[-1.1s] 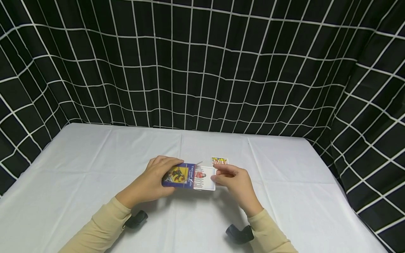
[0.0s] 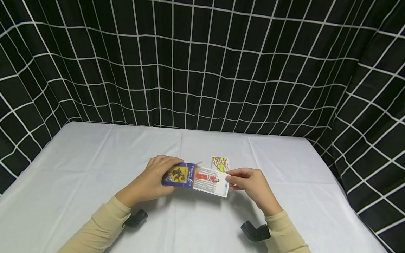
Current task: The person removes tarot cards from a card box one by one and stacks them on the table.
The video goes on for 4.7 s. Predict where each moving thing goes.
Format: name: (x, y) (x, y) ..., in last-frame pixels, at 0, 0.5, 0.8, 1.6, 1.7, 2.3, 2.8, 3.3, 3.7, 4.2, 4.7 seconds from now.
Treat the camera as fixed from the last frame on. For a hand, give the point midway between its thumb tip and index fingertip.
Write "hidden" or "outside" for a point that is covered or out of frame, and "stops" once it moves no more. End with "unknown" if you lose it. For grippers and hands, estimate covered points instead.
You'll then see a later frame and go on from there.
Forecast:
tarot card with red-robed figure: (210, 181) (213, 184) (220, 174) (223, 164) (223, 165) (222, 167) (223, 168) (223, 169) (223, 169) (221, 164) (221, 164)
right hand: (233, 171) (238, 178) (243, 176) (237, 174) (237, 173) (235, 173) (235, 175) (235, 178) (235, 179) (232, 170) (218, 168)

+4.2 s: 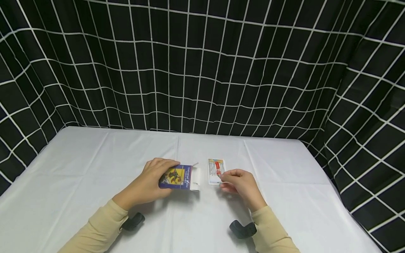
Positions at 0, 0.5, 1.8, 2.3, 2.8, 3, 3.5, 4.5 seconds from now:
tarot card with yellow and orange figures: hidden hidden (196, 178) (198, 182) (207, 178) (210, 179) (220, 173) (218, 168)
right hand: (228, 172) (214, 169) (210, 168) (216, 170) (227, 168) (231, 168) (242, 169) (232, 172)

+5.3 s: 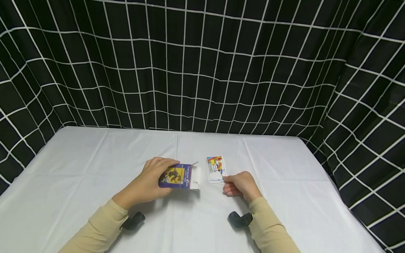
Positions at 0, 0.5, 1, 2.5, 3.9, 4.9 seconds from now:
right hand: (230, 176) (231, 177) (229, 160) (220, 156) (221, 153) (203, 168)

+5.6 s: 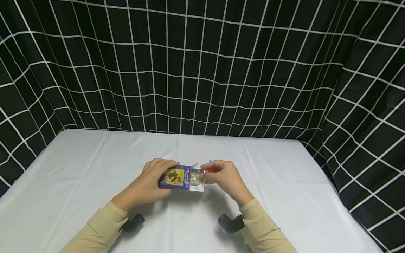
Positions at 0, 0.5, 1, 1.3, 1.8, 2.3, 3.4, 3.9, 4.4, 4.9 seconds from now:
tarot card with blue-robed figure: (196, 179) (201, 181) (204, 185) (206, 186) (210, 186) (215, 167) (218, 169) (217, 170) stops
right hand: (210, 168) (219, 170) (226, 173) (228, 177) (233, 180) (234, 174) (233, 174) (231, 177) stops

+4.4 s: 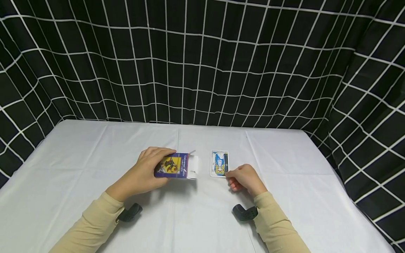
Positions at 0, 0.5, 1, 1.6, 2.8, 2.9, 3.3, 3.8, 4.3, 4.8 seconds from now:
purple tarot card box: (171, 165) (172, 165) (172, 165) (173, 166) (174, 168) (174, 168) (175, 169) (178, 171) (175, 167) (172, 165)
right hand: (234, 171) (235, 171) (237, 167) (227, 158) (214, 157) (212, 158) (209, 161) (206, 165) (215, 159) (224, 155)

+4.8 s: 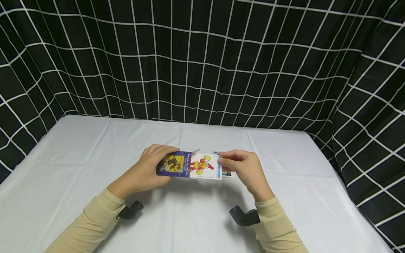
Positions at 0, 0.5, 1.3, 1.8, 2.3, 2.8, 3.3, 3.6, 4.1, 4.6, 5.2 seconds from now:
purple tarot card box: (174, 164) (172, 161) (172, 162) (173, 162) (173, 163) (173, 163) (174, 163) (173, 163) (174, 164) (174, 166) (172, 175)
tarot card with red juggler: (204, 167) (215, 158) (225, 145) (223, 146) (222, 150) (223, 156) (222, 160) stops
left hand: (187, 160) (184, 158) (185, 158) (185, 159) (185, 159) (185, 159) (185, 159) (185, 160) (186, 160) (187, 163) (185, 170)
right hand: (226, 155) (240, 152) (242, 153) (239, 158) (238, 159) (237, 165) (238, 168) (237, 170) (236, 171) (237, 158) (214, 164)

